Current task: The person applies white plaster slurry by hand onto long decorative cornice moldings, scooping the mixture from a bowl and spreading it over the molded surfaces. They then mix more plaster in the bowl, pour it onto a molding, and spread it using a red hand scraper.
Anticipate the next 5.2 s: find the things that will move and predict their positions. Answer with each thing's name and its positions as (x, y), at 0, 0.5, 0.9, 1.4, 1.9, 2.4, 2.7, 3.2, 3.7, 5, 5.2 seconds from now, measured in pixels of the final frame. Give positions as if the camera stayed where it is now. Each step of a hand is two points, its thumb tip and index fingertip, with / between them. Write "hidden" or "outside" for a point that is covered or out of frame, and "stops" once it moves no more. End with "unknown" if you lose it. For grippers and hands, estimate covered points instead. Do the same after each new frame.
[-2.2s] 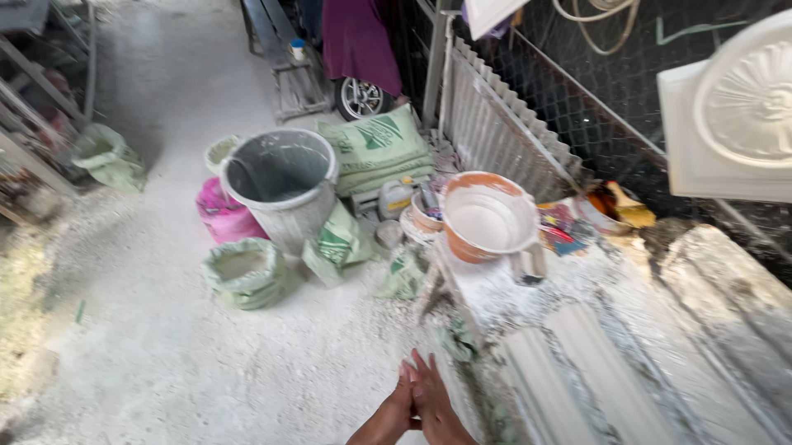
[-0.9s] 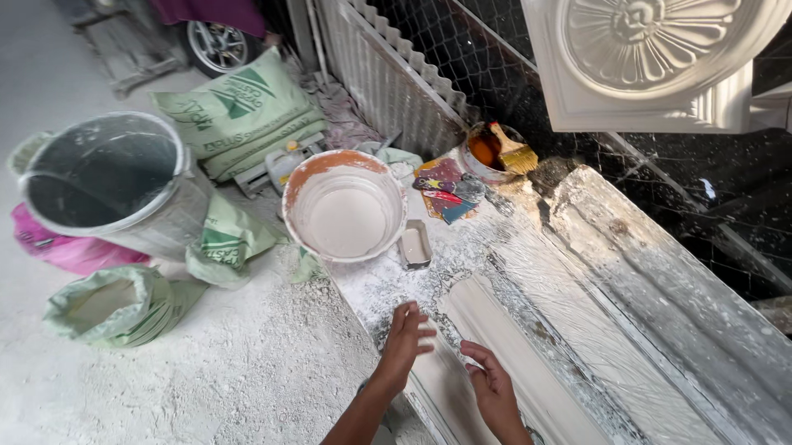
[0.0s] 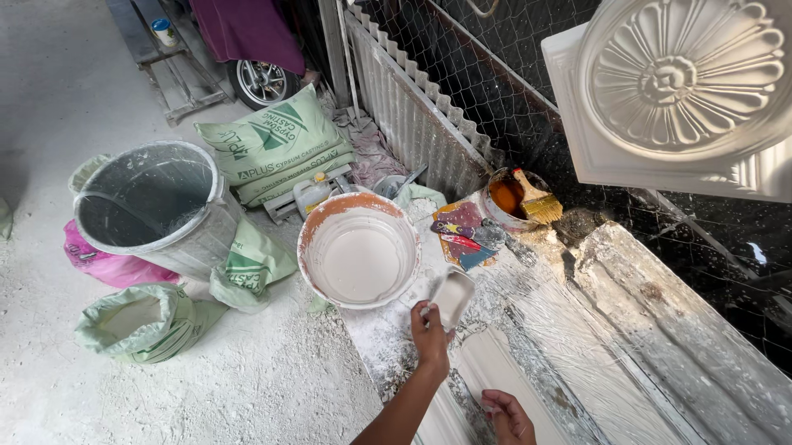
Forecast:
small rectangular plastic scoop: (450, 299) (419, 261) (368, 252) (365, 259) (368, 274) (376, 265) (370, 244) (370, 240) (367, 255) (372, 242) (369, 243)
left hand: (434, 303)/(431, 300) (392, 269)/(390, 256) (368, 250)/(352, 233) (353, 277)/(358, 256) (369, 290)/(359, 264) (364, 274)/(364, 260) (356, 264)/(356, 249) (353, 263)/(355, 250) (362, 269)/(357, 252) (360, 262)/(360, 250) (359, 261)/(358, 249)
right hand: (496, 403)/(486, 388) (494, 383)/(485, 368) (491, 370)/(487, 356) (489, 373)/(490, 359) (483, 377)/(488, 363) (486, 379)/(489, 366) (484, 383)/(490, 370) (484, 386)/(490, 373) (483, 384)/(487, 371) (487, 375)/(492, 362) (486, 374)/(492, 361)

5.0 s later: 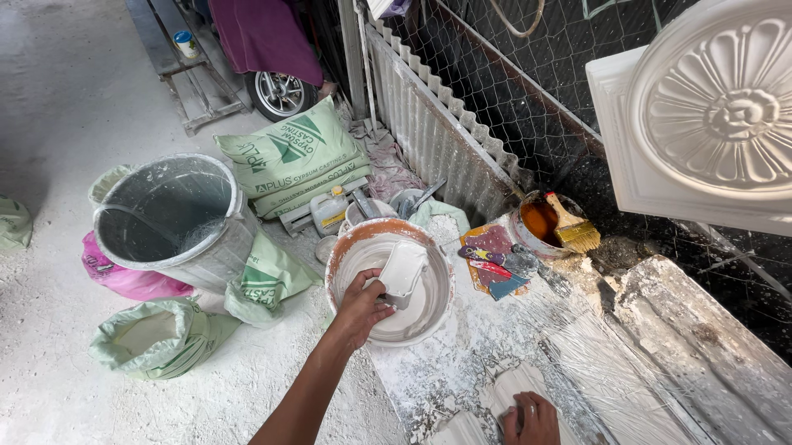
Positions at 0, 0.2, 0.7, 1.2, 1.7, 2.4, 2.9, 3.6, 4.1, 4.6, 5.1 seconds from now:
small rectangular plastic scoop: (401, 272) (398, 272) (393, 271) (417, 281) (491, 345) (540, 381) (558, 333) (542, 324) (559, 338) outside outside
left hand: (384, 287)/(383, 274) (383, 286)/(381, 273) (372, 288)/(374, 274) (395, 301)/(398, 281) (468, 362)/(467, 340) (515, 396)/(514, 371) (533, 331)/(536, 318) (526, 314)/(529, 304) (546, 327)/(548, 313) (655, 436)/(660, 416) outside
right hand: (512, 407)/(518, 393) (511, 406)/(518, 392) (510, 410)/(517, 395) (503, 410)/(511, 398) (540, 432)/(536, 420) outside outside outside outside outside outside

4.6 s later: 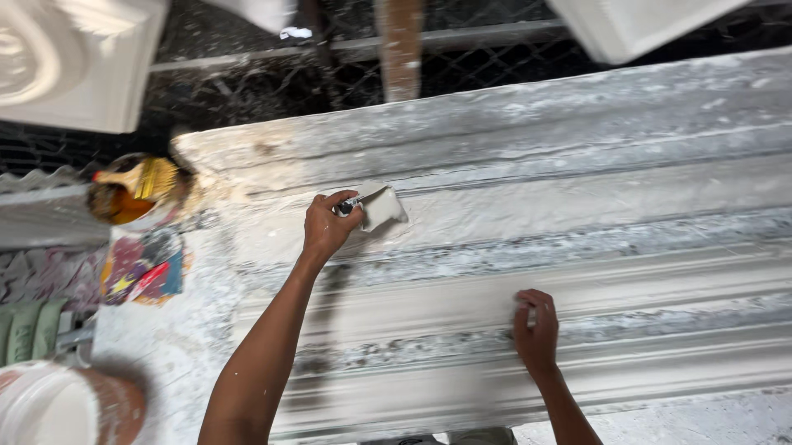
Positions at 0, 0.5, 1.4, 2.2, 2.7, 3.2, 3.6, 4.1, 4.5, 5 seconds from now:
small rectangular plastic scoop: (377, 208) (595, 186) outside outside outside outside outside (689, 172) (508, 188) (264, 246)
left hand: (359, 210)/(354, 194) (548, 182)/(539, 167) outside outside outside outside (779, 165)/(770, 152) (651, 180)/(628, 165) (507, 195)/(481, 183) (282, 262)/(263, 265)
right hand: (523, 304)/(519, 297) (746, 335)/(743, 326) outside outside outside outside outside (722, 205)/(713, 197) (549, 203)/(545, 205) (440, 237)/(422, 218)

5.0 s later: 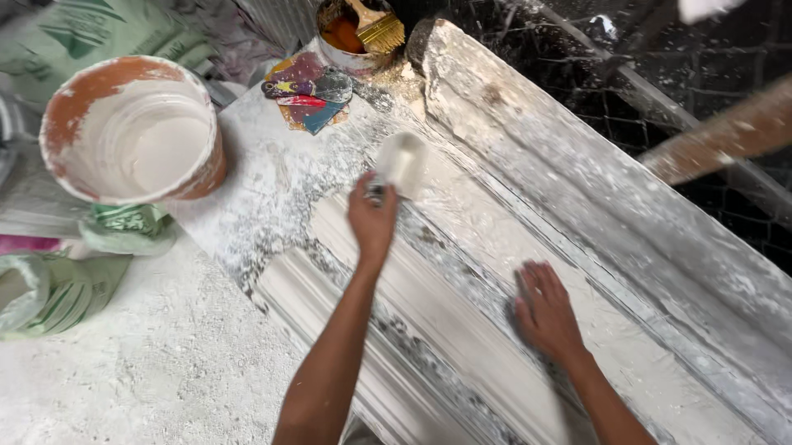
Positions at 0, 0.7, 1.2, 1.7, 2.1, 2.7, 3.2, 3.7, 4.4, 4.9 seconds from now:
small rectangular plastic scoop: (400, 167) (274, 161) (264, 149) (264, 149) (264, 149) hidden hidden hidden hidden hidden
left hand: (390, 189)/(374, 175) (281, 202)/(273, 204) (391, 209)/(374, 187) (382, 209)/(366, 185) (388, 226)/(368, 200) outside outside outside outside outside
right hand: (519, 300)/(520, 271) (408, 198)/(412, 165) (415, 183)/(413, 152) (431, 204)/(429, 171) (504, 271)/(500, 235) (696, 439)/(680, 390) outside outside outside outside

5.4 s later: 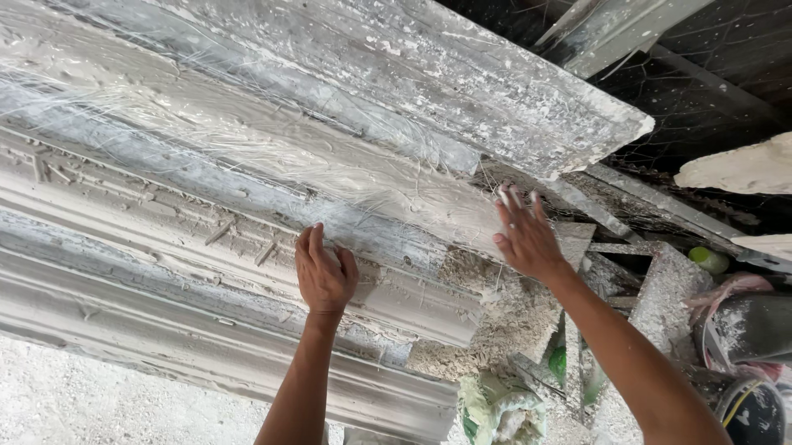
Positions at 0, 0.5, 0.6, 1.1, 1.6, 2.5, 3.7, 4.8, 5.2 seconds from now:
left hand: (334, 245)/(316, 223) (341, 244)/(322, 221) (342, 244)/(323, 221) (351, 245)/(337, 222) (356, 249)/(337, 222) (48, 131)/outside outside outside outside
right hand: (496, 232)/(495, 195) (439, 232)/(423, 198) (400, 226)/(383, 190) (399, 212)/(382, 178) (304, 181)/(284, 139) (110, 86)/(94, 37) outside outside outside

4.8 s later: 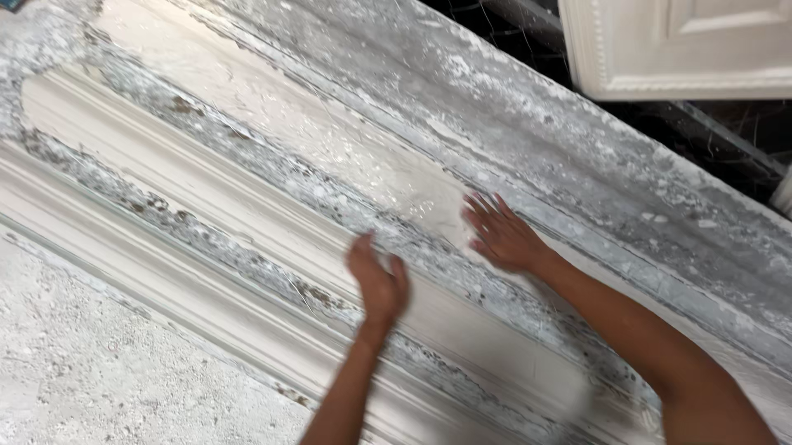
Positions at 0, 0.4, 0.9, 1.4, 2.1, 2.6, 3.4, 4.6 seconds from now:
left hand: (392, 255)/(370, 231) (316, 212)/(300, 184) (331, 239)/(316, 210) (178, 116)/(163, 87) (192, 139)/(176, 112) (214, 156)/(206, 128) (180, 96)/(183, 76) (167, 30)/(187, 43)
right hand: (468, 241)/(462, 207) (382, 209)/(379, 171) (283, 140)/(285, 96) (293, 147)/(296, 118) (163, 63)/(167, 20) (200, 122)/(199, 89) (214, 103)/(228, 76) (223, 105)/(231, 94)

